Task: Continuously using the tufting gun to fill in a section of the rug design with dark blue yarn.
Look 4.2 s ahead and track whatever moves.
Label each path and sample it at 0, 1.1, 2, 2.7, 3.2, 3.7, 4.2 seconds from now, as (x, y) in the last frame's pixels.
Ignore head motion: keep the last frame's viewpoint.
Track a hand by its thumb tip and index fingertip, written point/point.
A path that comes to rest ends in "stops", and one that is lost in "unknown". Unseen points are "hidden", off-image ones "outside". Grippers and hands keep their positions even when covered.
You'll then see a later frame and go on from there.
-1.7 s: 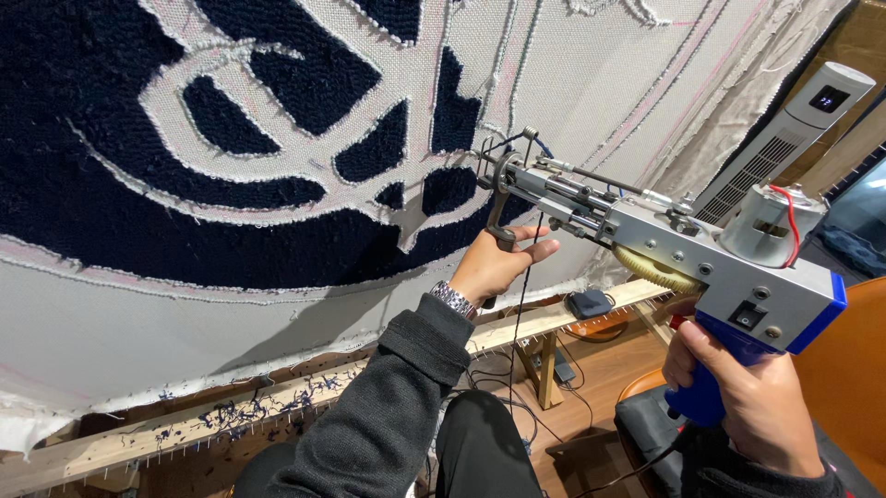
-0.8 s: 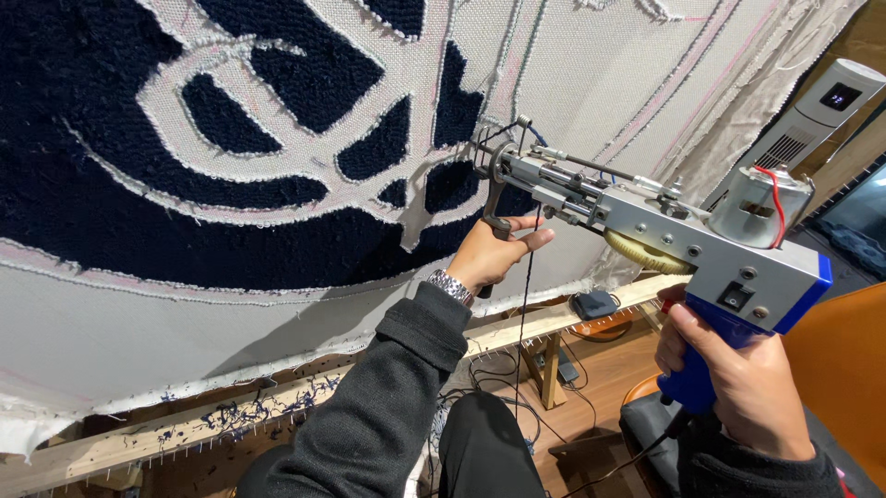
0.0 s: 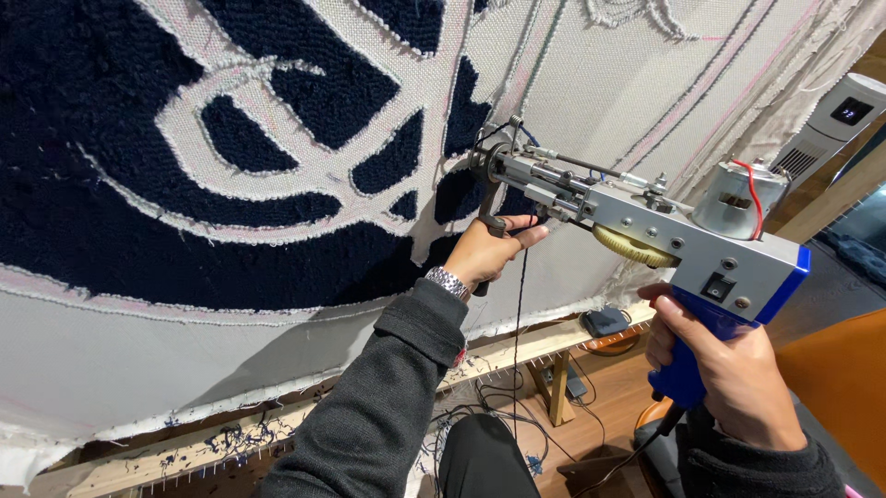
silver and blue tufting gun: (640, 227) (649, 216) (675, 202) (781, 267) (729, 293) (709, 281) (690, 270)
left hand: (546, 237)/(541, 228) (547, 225)/(536, 212) (568, 212)/(563, 196) (634, 246)/(622, 257) (604, 295)/(591, 303) (590, 285)/(571, 300) (579, 277)/(563, 288)
right hand: (661, 307)/(644, 303) (665, 295)/(654, 298) (692, 286)/(667, 268) (789, 353)/(751, 335) (756, 377)/(730, 371) (739, 366)/(723, 371) (722, 351)/(719, 364)

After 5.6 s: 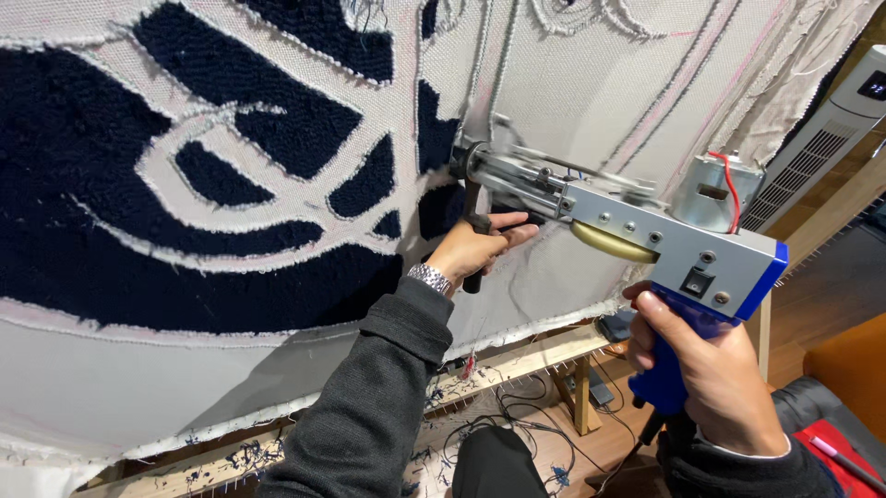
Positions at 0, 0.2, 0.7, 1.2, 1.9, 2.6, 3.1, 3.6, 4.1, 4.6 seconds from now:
silver and blue tufting gun: (619, 223) (621, 219) (631, 200) (657, 217) (774, 270) (682, 278) (678, 276) (646, 255) (604, 228) (613, 219)
left hand: (532, 239)/(532, 225) (513, 241)/(528, 218) (533, 224)/(534, 206) (543, 229)/(559, 223) (620, 262)/(622, 260) (569, 296)/(568, 294) (566, 294)/(564, 294) (551, 277)/(547, 276) (528, 256)/(533, 247) (530, 241)/(528, 219)
right hand: (644, 303)/(639, 301) (646, 300)/(638, 301) (653, 287)/(645, 295) (680, 302)/(657, 286) (791, 370)/(765, 361) (711, 365)/(712, 372) (707, 363)/(700, 367) (672, 342)/(679, 346) (626, 311)/(623, 317) (634, 302)/(632, 308)

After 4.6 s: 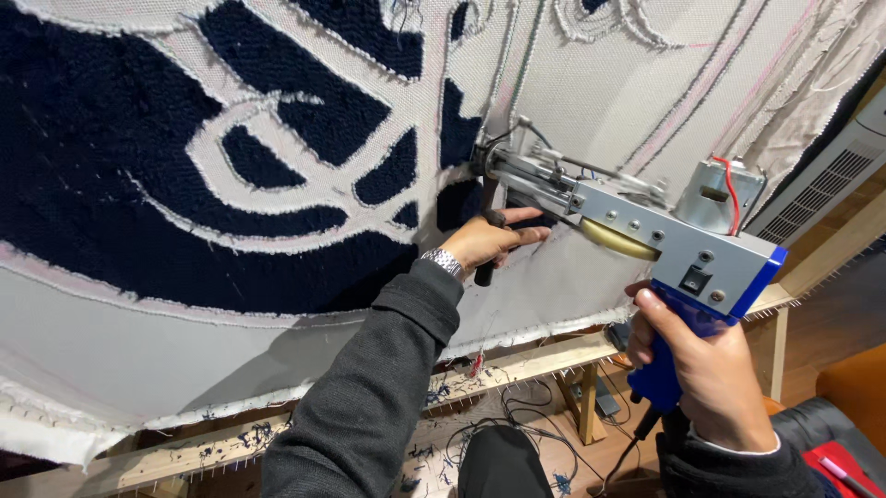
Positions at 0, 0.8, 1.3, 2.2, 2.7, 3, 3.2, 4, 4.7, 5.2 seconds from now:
silver and blue tufting gun: (624, 220) (644, 197) (680, 225) (785, 284) (707, 287) (690, 284) (687, 281) (629, 240) (632, 221) (637, 220)
left hand: (543, 239)/(541, 219) (552, 217)/(548, 197) (564, 233)/(568, 235) (630, 283)/(621, 278) (581, 305)/(571, 304) (575, 305)/(569, 304) (574, 304)/(568, 303) (550, 266)/(549, 264) (548, 246)/(550, 232) (551, 237)/(554, 225)
right hand: (641, 300)/(639, 306) (662, 280)/(649, 286) (691, 312)/(669, 298) (807, 383)/(765, 369) (742, 375)/(711, 356) (724, 368)/(724, 363) (718, 366)/(719, 366) (648, 313)/(654, 324) (650, 295)/(652, 300) (658, 297)/(638, 291)

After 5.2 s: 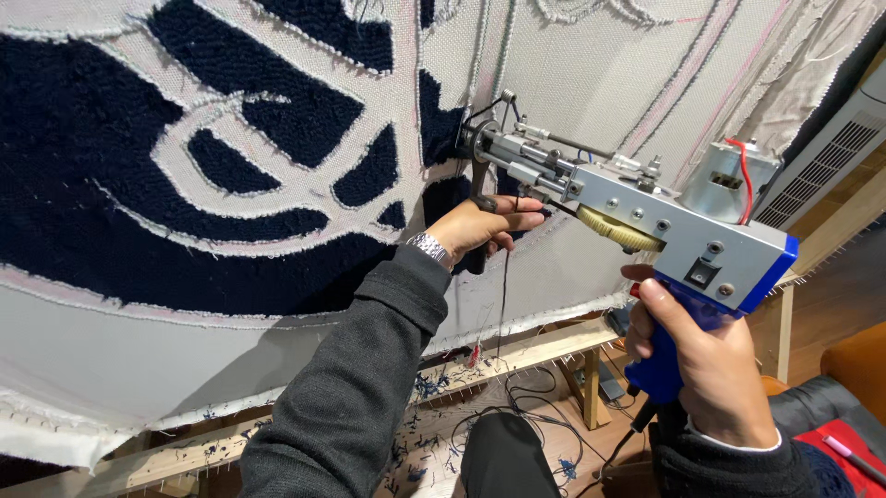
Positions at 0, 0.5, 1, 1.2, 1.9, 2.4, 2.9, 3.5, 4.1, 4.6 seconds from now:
silver and blue tufting gun: (626, 209) (672, 252) (746, 277) (709, 284) (669, 273) (648, 256) (613, 230) (614, 217) (634, 220) (715, 265)
left hand: (539, 228)/(543, 215) (555, 241)/(564, 242) (599, 259)/(594, 266) (578, 270)/(580, 277) (556, 278)/(561, 282) (548, 262)/(554, 271) (531, 242)/(539, 245) (536, 226)/(537, 215) (541, 218)/(542, 226) (576, 238)/(586, 243)
right hand: (646, 289)/(626, 283) (688, 334)/(680, 337) (755, 368)/(743, 374) (723, 371)/(702, 355) (690, 356)/(672, 349) (667, 336)/(678, 344) (631, 306)/(645, 319) (634, 295)/(646, 313) (652, 298)/(661, 304) (726, 352)/(714, 343)

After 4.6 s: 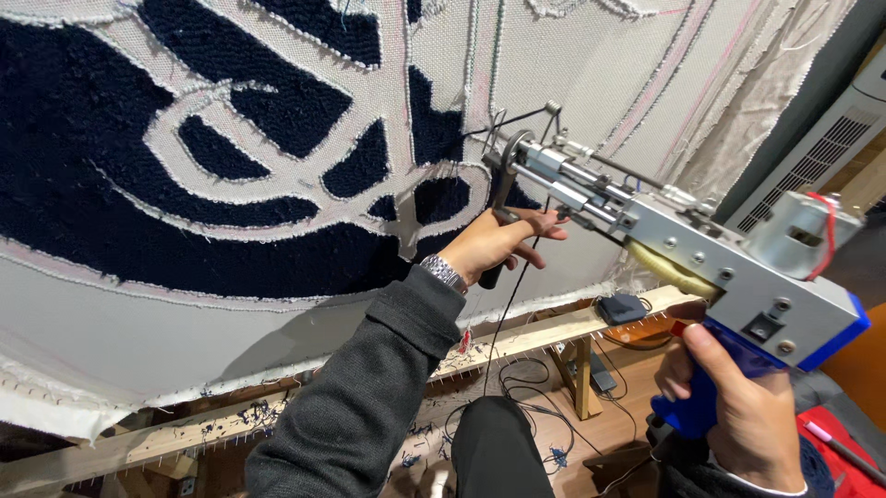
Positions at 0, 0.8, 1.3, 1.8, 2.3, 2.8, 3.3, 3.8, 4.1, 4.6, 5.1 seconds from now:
silver and blue tufting gun: (682, 250) (750, 274) (660, 272) (647, 258) (651, 259) (658, 259) (636, 240) (598, 208) (592, 204) (600, 196) (627, 214)
left hand: (553, 224)/(565, 230) (590, 237)/(604, 239) (544, 267)/(558, 268) (537, 258)/(548, 261) (539, 258)/(550, 262) (540, 260)/(554, 262) (530, 249)/(544, 251) (515, 223)/(526, 223) (514, 217)/(522, 214) (516, 208)/(523, 203) (517, 204)/(536, 211)
right hand: (689, 333)/(679, 325) (754, 367)/(725, 351) (679, 350)/(677, 351) (665, 335)/(672, 343) (668, 335)/(663, 341) (673, 336)/(665, 336) (651, 317)/(643, 318) (610, 283)/(610, 289) (606, 278)/(609, 285) (612, 275)/(617, 283) (636, 291)/(623, 283)

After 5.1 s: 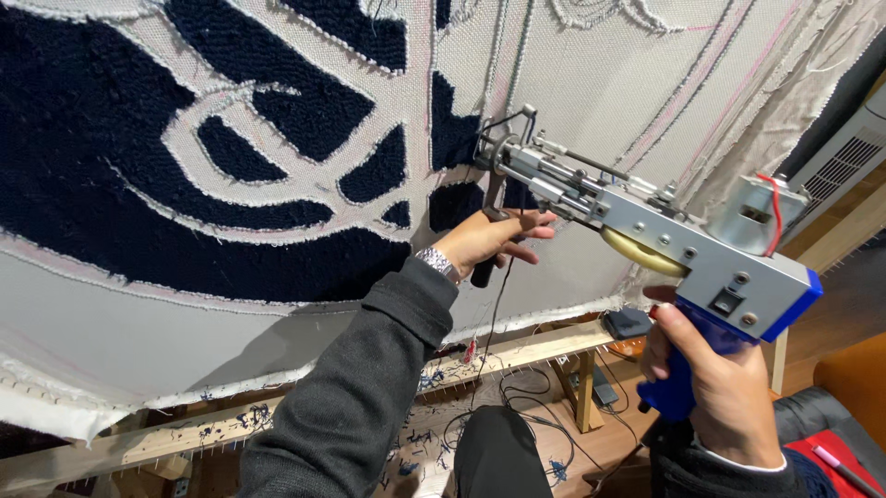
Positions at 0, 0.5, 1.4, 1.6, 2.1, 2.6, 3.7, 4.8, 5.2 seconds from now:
silver and blue tufting gun: (652, 232) (758, 272) (677, 273) (673, 272) (639, 245) (611, 227) (672, 249) (676, 272) (671, 267)
left hand: (537, 217)/(553, 224) (599, 244)/(609, 251) (552, 271)/(566, 280) (550, 273)/(564, 280) (541, 249)/(547, 248) (524, 229)/(533, 227) (538, 237)/(559, 245) (553, 273)/(539, 288) (551, 270)/(523, 277)
right hand: (662, 313)/(647, 303) (763, 369)/(740, 346) (698, 356)/(697, 366) (694, 353)/(696, 355) (651, 324)/(658, 334) (621, 303)/(631, 310) (686, 334)/(690, 346) (699, 352)/(701, 355) (694, 347)/(688, 346)

